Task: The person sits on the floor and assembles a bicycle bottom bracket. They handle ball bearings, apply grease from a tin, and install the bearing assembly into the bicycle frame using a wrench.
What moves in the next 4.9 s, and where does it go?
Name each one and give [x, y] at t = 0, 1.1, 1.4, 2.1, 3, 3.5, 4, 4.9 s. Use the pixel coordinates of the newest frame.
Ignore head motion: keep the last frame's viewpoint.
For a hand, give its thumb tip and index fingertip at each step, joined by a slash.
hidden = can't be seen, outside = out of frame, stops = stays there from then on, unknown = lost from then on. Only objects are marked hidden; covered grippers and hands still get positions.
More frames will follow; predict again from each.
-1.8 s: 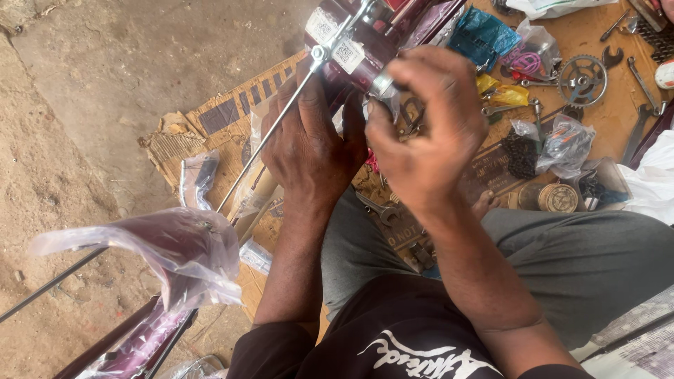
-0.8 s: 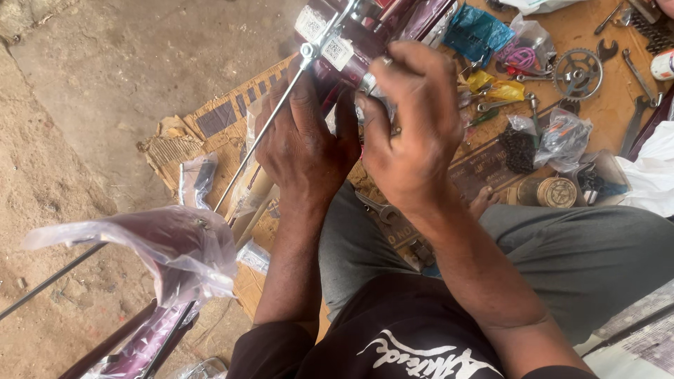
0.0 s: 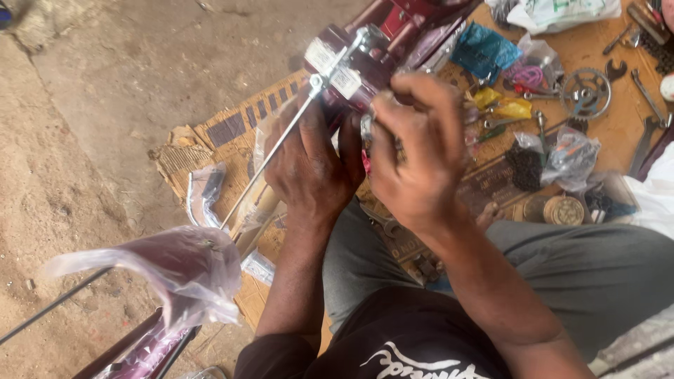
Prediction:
silver threaded bottom bracket cup: hidden [385, 97] [388, 92] [387, 91] [401, 93] [405, 95] [407, 88] [395, 94]
maroon bicycle frame: [339, 95] [350, 85] [348, 85] [346, 86] [356, 90] [363, 84] [364, 84] [358, 85]
left hand: [352, 111]/[312, 81] [345, 111]/[316, 77] [344, 117]/[315, 80] [341, 113]/[315, 82] [362, 119]/[324, 84] [369, 122]/[332, 82] [372, 121]/[333, 81] [366, 122]/[329, 83]
right hand: [370, 114]/[384, 99] [380, 106]/[396, 78] [382, 108]/[395, 82] [386, 101]/[400, 74] [383, 109]/[394, 98] [397, 105]/[420, 77] [411, 104]/[454, 110] [416, 86]/[406, 110]

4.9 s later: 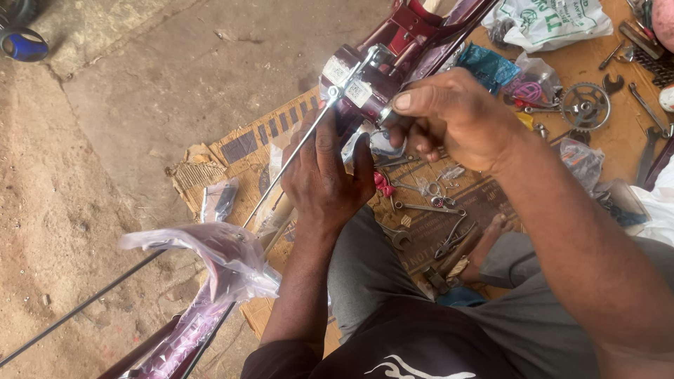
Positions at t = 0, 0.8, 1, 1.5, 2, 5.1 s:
silver threaded bottom bracket cup: [386, 112] [389, 110] [391, 112] [386, 111] [400, 109] hidden
maroon bicycle frame: [352, 103] [344, 100] [343, 100] [333, 108] [343, 108] [215, 218]
left hand: [360, 138]/[324, 101] [359, 133]/[326, 98] [362, 135]/[329, 99] [362, 136]/[327, 105] [370, 139]/[333, 109] [505, 171]/[512, 158]
right hand: [405, 105]/[398, 126] [405, 108]/[396, 121] [408, 104]/[395, 129] [378, 129]/[407, 112] [393, 125]/[413, 113] [514, 170]/[516, 155]

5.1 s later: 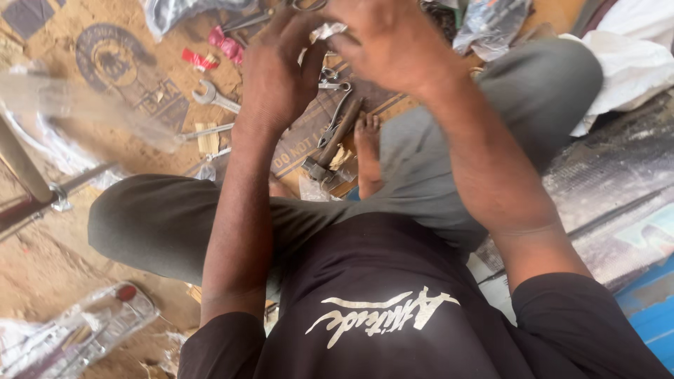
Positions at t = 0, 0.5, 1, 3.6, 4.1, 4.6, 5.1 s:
maroon bicycle frame: [23, 179] [23, 179] [23, 179] [23, 179] [23, 179] [97, 5] outside

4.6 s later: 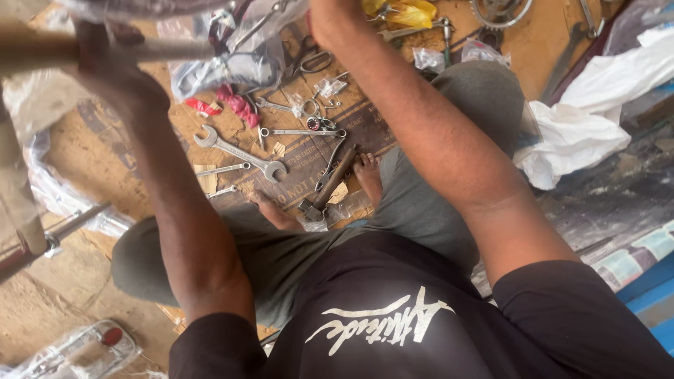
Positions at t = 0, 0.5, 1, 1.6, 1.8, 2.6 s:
maroon bicycle frame: [95, 42] [127, 12] [121, 26] [11, 40] [13, 36] [56, 11]
left hand: [89, 23]/[106, 20] [124, 42]/[125, 24] [145, 49]/[143, 53] [188, 56]/[182, 65] [191, 53]/[176, 52] [211, 45]/[209, 52]

